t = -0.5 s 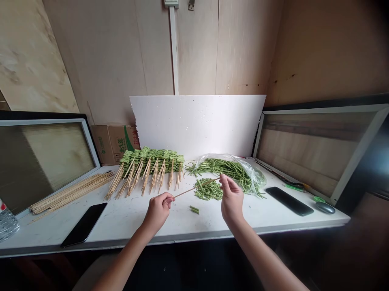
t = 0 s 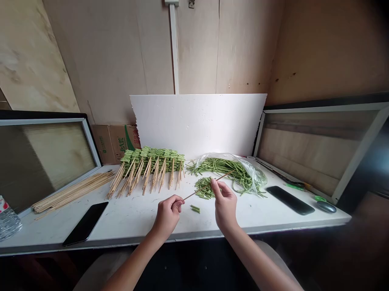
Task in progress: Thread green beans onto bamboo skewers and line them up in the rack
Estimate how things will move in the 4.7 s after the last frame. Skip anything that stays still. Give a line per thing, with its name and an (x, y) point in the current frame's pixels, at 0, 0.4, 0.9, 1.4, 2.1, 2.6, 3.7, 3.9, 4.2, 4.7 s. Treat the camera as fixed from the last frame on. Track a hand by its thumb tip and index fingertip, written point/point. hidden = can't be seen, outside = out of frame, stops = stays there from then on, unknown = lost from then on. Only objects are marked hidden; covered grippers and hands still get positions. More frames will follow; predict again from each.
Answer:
bamboo skewer: (199, 191) (188, 184) (181, 182) (181, 183) (191, 183) (190, 186) (189, 187) (189, 186) (189, 187) (194, 189)
short green bean piece: (211, 182) (199, 176) (191, 174) (191, 175) (196, 181) (197, 183) (196, 185) (196, 184) (197, 184) (199, 187)
short green bean piece: (195, 207) (195, 207) (204, 198) (212, 190) (222, 174) (217, 175) (217, 175) (218, 176) (218, 176) (209, 184)
left hand: (180, 199)/(183, 205) (173, 194)/(176, 199) (165, 191)/(169, 196) (165, 191)/(168, 196) (168, 193)/(171, 198) (169, 194)/(171, 199) (166, 195)/(169, 200) (166, 194)/(169, 199) (167, 194)/(170, 199) (170, 196)/(172, 202)
right hand: (211, 182)/(210, 183) (206, 184)/(201, 183) (197, 206)/(195, 208) (214, 191)/(210, 194) (226, 174)/(222, 173) (223, 174)/(220, 174) (219, 176)/(217, 174) (220, 176)/(219, 175) (220, 176)/(219, 175) (210, 182)/(210, 183)

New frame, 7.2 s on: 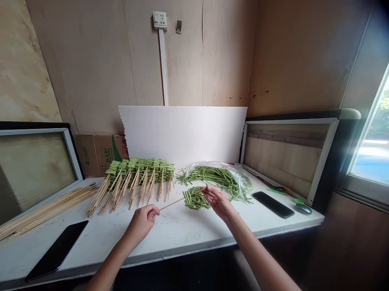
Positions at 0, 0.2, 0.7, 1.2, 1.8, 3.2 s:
short green bean piece: (207, 188) (206, 188) (206, 188) (204, 190) (205, 188) (198, 195)
right hand: (208, 187)/(206, 186) (209, 187)/(206, 186) (208, 188)/(207, 187) (206, 189)/(204, 188) (206, 188)/(205, 188) (198, 194)/(198, 196)

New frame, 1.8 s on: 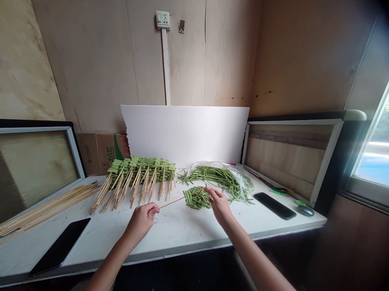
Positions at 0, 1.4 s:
short green bean piece: (206, 188) (199, 195)
right hand: (207, 188)/(206, 188) (199, 194)/(199, 196)

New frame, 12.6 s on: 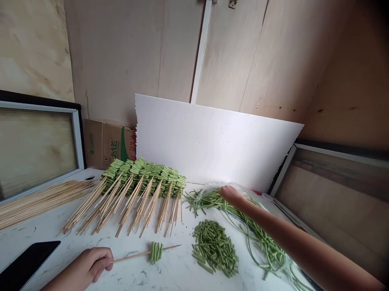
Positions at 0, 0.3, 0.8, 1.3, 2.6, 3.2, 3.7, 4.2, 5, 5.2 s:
bamboo skewer: (143, 254) (142, 254) (138, 257) outside stops
short green bean piece: (153, 252) (152, 253) (146, 256) (133, 267) (133, 267) hidden hidden hidden hidden hidden
short green bean piece: (156, 251) (155, 252) (149, 256) (136, 267) (136, 267) hidden hidden hidden hidden hidden
short green bean piece: (158, 251) (158, 252) (152, 256) (140, 267) (140, 267) hidden hidden hidden hidden hidden
long green bean: (224, 202) (224, 186) (215, 161) (209, 166) (143, 260) outside outside outside outside outside
left hand: (111, 258)/(106, 272) (111, 259)/(106, 271) (103, 257)/(98, 271) (97, 250)/(97, 255) (96, 250)/(98, 252) outside outside outside outside outside
right hand: (215, 189)/(216, 186) (225, 177)/(224, 181) (235, 137)/(229, 133) (239, 135)/(236, 132) (186, 285)/(186, 290) outside outside outside outside outside

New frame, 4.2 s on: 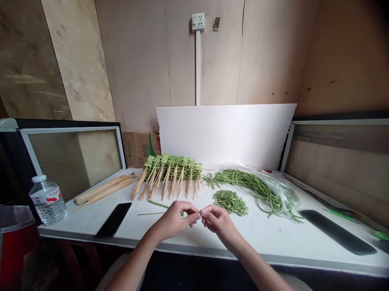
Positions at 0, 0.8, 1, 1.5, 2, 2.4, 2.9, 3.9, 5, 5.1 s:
long green bean: (170, 208) (181, 210) (182, 210) (181, 206) (186, 209) (184, 209) (185, 208) (167, 207) stops
left hand: (202, 215)/(200, 222) (200, 211)/(199, 218) (199, 209)/(198, 221) (185, 198)/(187, 201) (187, 197)/(188, 201) (194, 203)/(195, 198) (205, 212)/(202, 204) (192, 206)/(203, 206) (195, 207)/(197, 198) (196, 208)/(198, 199)
right hand: (203, 211)/(202, 217) (202, 207)/(201, 214) (202, 206)/(201, 211) (243, 182)/(241, 181) (242, 200)/(240, 200) (233, 191)/(232, 192) (204, 209)/(202, 210) (204, 209)/(200, 208) (214, 202)/(210, 205) (207, 210)/(205, 203)

